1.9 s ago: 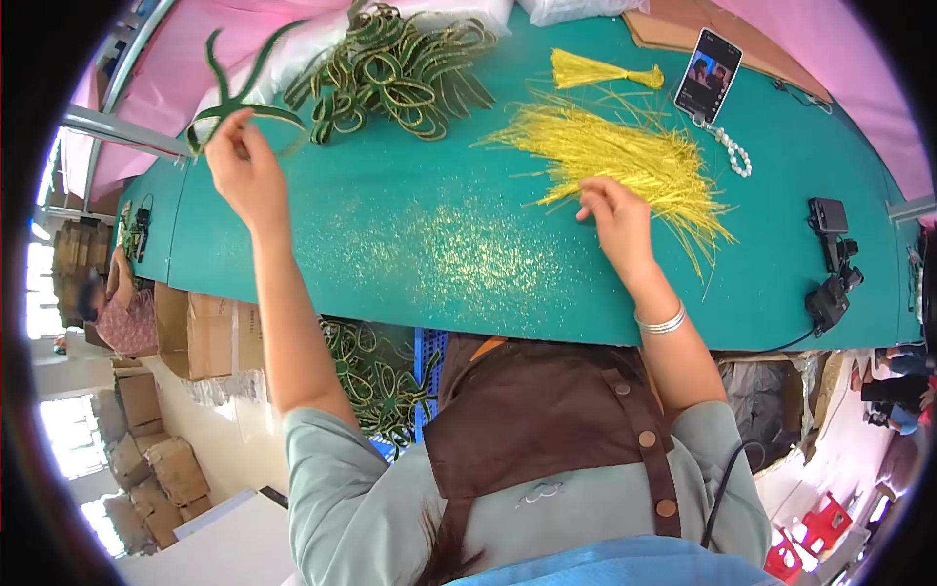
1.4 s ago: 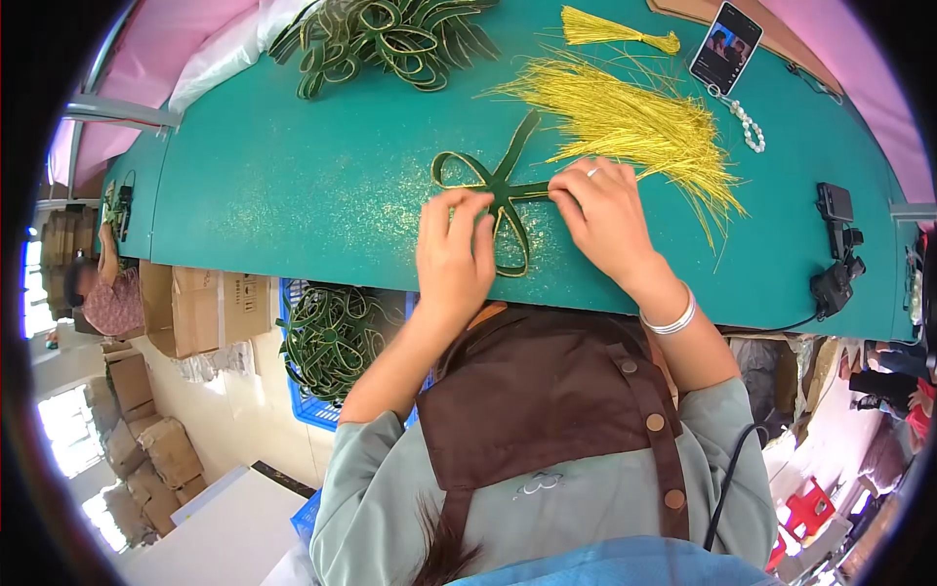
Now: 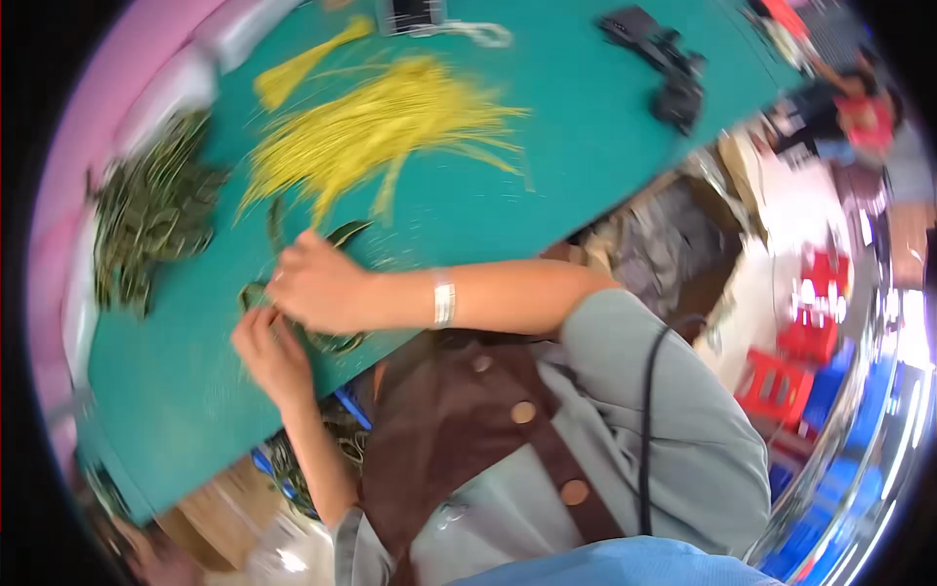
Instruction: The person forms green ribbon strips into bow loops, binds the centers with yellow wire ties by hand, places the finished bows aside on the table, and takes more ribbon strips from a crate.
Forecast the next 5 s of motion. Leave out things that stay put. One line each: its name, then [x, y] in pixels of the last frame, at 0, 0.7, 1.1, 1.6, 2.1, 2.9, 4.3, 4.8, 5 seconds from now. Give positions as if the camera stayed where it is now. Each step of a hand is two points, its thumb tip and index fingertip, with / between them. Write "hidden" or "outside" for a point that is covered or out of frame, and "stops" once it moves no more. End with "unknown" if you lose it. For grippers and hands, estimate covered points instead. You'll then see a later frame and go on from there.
green gold-edged ribbon bow: [297, 287] [291, 294] [291, 294] [291, 294] [291, 294] [291, 294] [291, 294] [291, 310] [295, 315]
yellow wire tie: hidden hidden [292, 274] [291, 264] [296, 273] [300, 268] [295, 296] [297, 338] [297, 338]
left hand: [279, 317]/[272, 307] [273, 280]/[270, 271] [293, 287]/[286, 275] [294, 284]/[290, 276] [293, 283]/[288, 277] [305, 280]/[297, 277] [272, 305]/[267, 296] [293, 337]/[285, 339] [279, 326]/[270, 330]
right hand: [297, 303]/[296, 294] [278, 287]/[272, 280] [297, 275]/[288, 272] [297, 262]/[288, 259] [299, 269]/[296, 264] [306, 266]/[306, 265] [314, 277]/[308, 278] [313, 340]/[305, 346] [309, 328]/[305, 329]

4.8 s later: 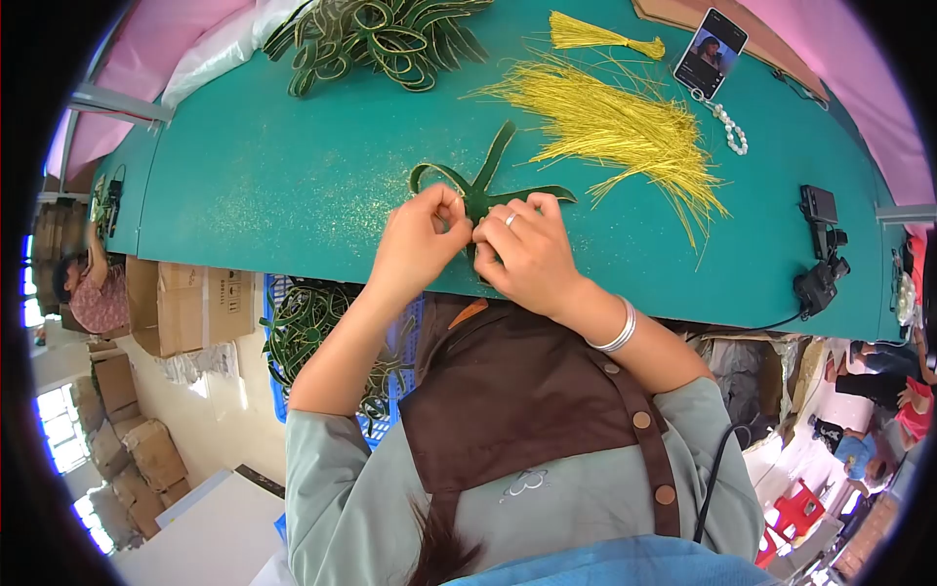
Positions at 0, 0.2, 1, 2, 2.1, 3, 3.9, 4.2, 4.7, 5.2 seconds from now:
green gold-edged ribbon bow: [476, 202] [473, 208] [495, 215] [496, 221] [495, 222] [500, 224] [506, 229] [511, 224] [500, 221] [506, 219]
yellow wire tie: [473, 227] [473, 227] [492, 213] [495, 218] [496, 220] [502, 224] [515, 224] [528, 215] [527, 212] [516, 212]
left hand: [464, 223]/[457, 219] [462, 205]/[457, 201] [486, 216]/[482, 214] [493, 229]/[488, 220] [493, 229]/[488, 223] [494, 229]/[490, 222] [501, 238]/[500, 224] [518, 223]/[519, 217] [517, 220]/[513, 210] [504, 217]/[502, 212]
right hand: [488, 240]/[485, 239] [490, 229]/[491, 226] [499, 213]/[501, 210] [510, 220]/[504, 215] [508, 219]/[503, 214] [518, 224]/[511, 219] [530, 221]/[530, 215] [542, 216]/[543, 210] [539, 213]/[540, 207] [530, 223]/[524, 182]

